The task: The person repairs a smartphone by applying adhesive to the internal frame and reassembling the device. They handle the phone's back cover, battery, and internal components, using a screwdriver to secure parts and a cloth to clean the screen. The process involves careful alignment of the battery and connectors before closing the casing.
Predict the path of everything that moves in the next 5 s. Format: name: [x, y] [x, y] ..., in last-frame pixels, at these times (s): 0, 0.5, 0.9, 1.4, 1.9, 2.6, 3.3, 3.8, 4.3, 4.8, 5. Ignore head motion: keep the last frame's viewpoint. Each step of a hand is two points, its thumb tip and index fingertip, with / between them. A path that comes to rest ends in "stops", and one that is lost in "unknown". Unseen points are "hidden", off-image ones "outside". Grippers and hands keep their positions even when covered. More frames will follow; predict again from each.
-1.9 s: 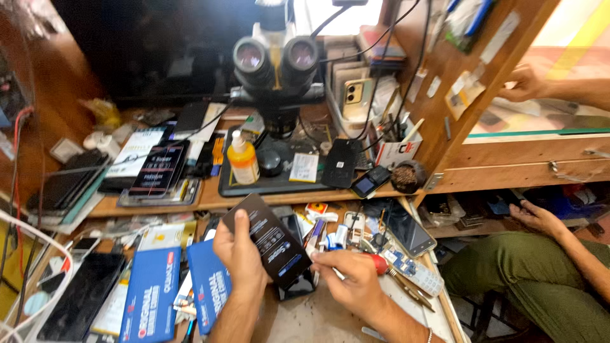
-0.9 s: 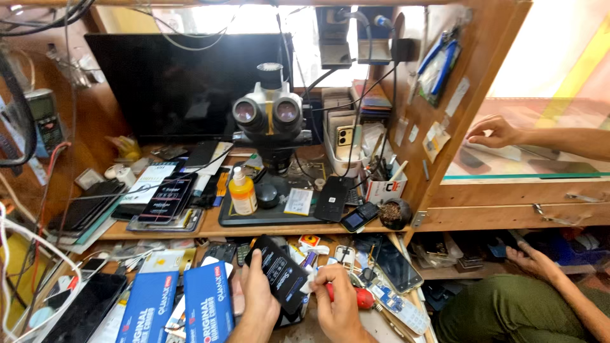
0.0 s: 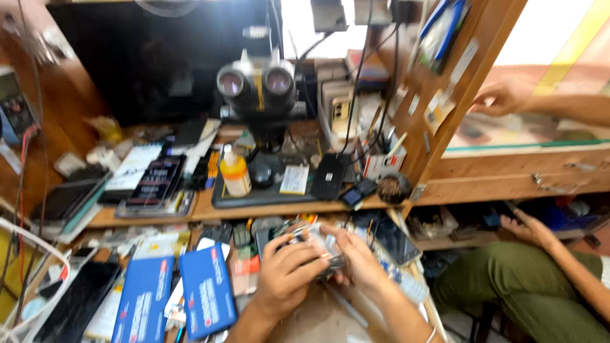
opened smartphone with orange flex cables: [315, 248] [324, 233] [315, 263] [323, 270] [326, 263] [320, 251] stops
left hand: [307, 272]/[324, 262] [286, 243]/[288, 226] [305, 248]/[313, 248] [317, 260]/[319, 253] [314, 255]/[314, 237] [316, 258]/[314, 247] [316, 260]/[314, 248] stops
right hand: [341, 233]/[321, 228] [340, 238]/[339, 215] [333, 250]/[334, 221] [328, 257]/[331, 232] [331, 252]/[338, 232] [337, 245]/[343, 223] [336, 249]/[341, 226] [337, 251]/[341, 230] stops

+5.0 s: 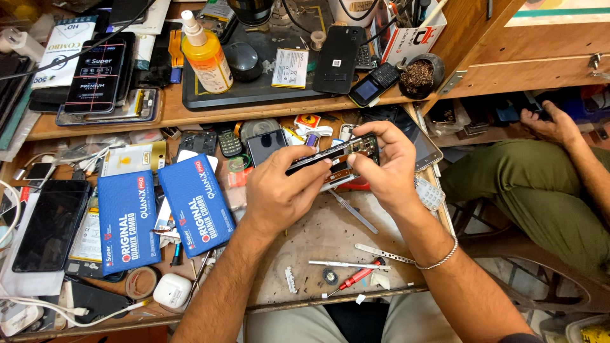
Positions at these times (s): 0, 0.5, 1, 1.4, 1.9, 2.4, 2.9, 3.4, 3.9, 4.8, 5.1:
opened smartphone with orange flex cables: [335, 162] [358, 155] [332, 182] [324, 184] [331, 187] [309, 161] [241, 146] [226, 143] [293, 155] [299, 157] [303, 158]
blue and white glue tube: hidden hidden hidden hidden hidden hidden [321, 163] [321, 163] [326, 151] [336, 129] [335, 131]
left hand: [326, 173]/[326, 162] [330, 184]/[332, 145] [326, 175]/[332, 163] [319, 169]/[326, 162] [330, 173]/[334, 172] [297, 149]/[302, 144] [215, 134]/[243, 120] [211, 130]/[231, 107] [286, 138]/[313, 125] [298, 150]/[326, 131] [299, 156]/[329, 136]
right hand: [352, 157]/[358, 133] [379, 122]/[386, 107] [350, 150]/[347, 130] [342, 154]/[335, 128] [334, 165]/[341, 137] [356, 140]/[340, 131] [364, 134]/[362, 125] [359, 145]/[347, 139] [349, 158]/[333, 145] [349, 147]/[346, 135] [344, 147]/[349, 137]

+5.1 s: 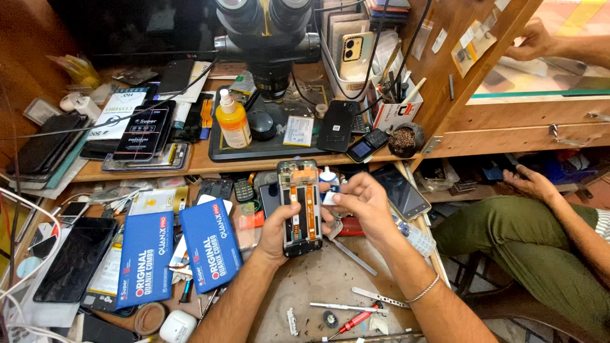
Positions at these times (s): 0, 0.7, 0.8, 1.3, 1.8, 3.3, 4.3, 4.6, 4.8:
opened smartphone with orange flex cables: [300, 207] [299, 208] [297, 207] [304, 212] [298, 207] [312, 218] [299, 211] [316, 225] [316, 224]
blue and white glue tube: [329, 185] [329, 181] [327, 182] [343, 184] [353, 185] [338, 199] [332, 209] [335, 210] [329, 213]
left hand: [297, 205]/[324, 189] [296, 205]/[321, 187] [295, 205]/[321, 186] [293, 202]/[331, 191] [273, 190]/[315, 182] [286, 199]/[331, 205] [269, 191]/[319, 188] [288, 204]/[330, 210] [288, 204]/[327, 206]
right hand: [338, 198]/[342, 190] [337, 201]/[339, 192] [335, 203]/[336, 197] [346, 194]/[344, 177] [359, 187]/[360, 177] [335, 199]/[337, 198] [331, 211]/[331, 206] [330, 209]/[333, 203] [325, 214]/[329, 208]

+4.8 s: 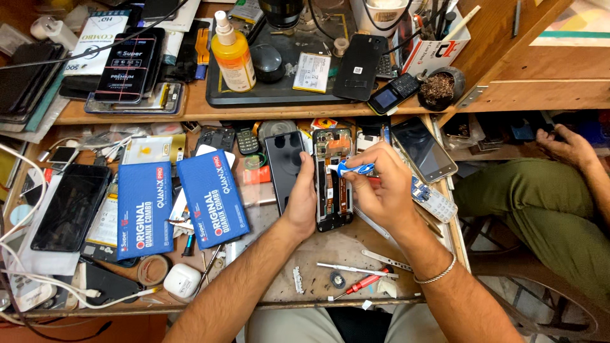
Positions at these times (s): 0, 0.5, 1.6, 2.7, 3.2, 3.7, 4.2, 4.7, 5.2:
opened smartphone with orange flex cables: [334, 179] [323, 171] [320, 167] [303, 160] [293, 160] [297, 149] [290, 159] [246, 132] [273, 149]
blue and white glue tube: [356, 170] [344, 179] [368, 155] [359, 166] [362, 154] [356, 187] [352, 183] [355, 226] [356, 226]
left hand: [303, 154]/[347, 159] [287, 144]/[339, 141] [282, 142]/[338, 133] [264, 140]/[311, 121] [254, 135]/[301, 123] [265, 115]/[308, 116] [237, 139]/[298, 118] [191, 122]/[246, 90] [228, 131]/[278, 111]
right hand: [348, 169]/[353, 163] [340, 180]/[343, 173] [367, 158]/[368, 151] [355, 170]/[359, 162] [355, 158]/[364, 155] [354, 200]/[364, 192] [350, 192]/[367, 188] [359, 217]/[354, 203] [337, 137]/[341, 113]

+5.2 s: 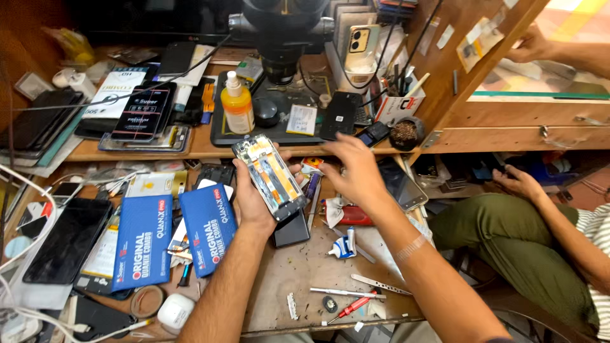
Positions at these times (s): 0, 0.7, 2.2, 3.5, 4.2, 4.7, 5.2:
opened smartphone with orange flex cables: [270, 177] [278, 182] [290, 187] [306, 178] [322, 190] [328, 194] [329, 196]
white phone battery: [302, 119] [306, 156] [332, 170] [308, 188] [322, 202] [326, 207] [327, 210]
left hand: [232, 161]/[274, 146] [251, 158]/[294, 152] [256, 174]/[291, 159] [306, 180]/[307, 169] [316, 186]/[323, 187] [324, 193]/[323, 200] [327, 192]/[329, 195]
right hand: [324, 167]/[326, 147] [332, 172]/[322, 160] [333, 192]/[341, 165] [317, 200]/[327, 166] [326, 191]/[326, 185] [337, 182]/[333, 167] [337, 181]/[333, 168]

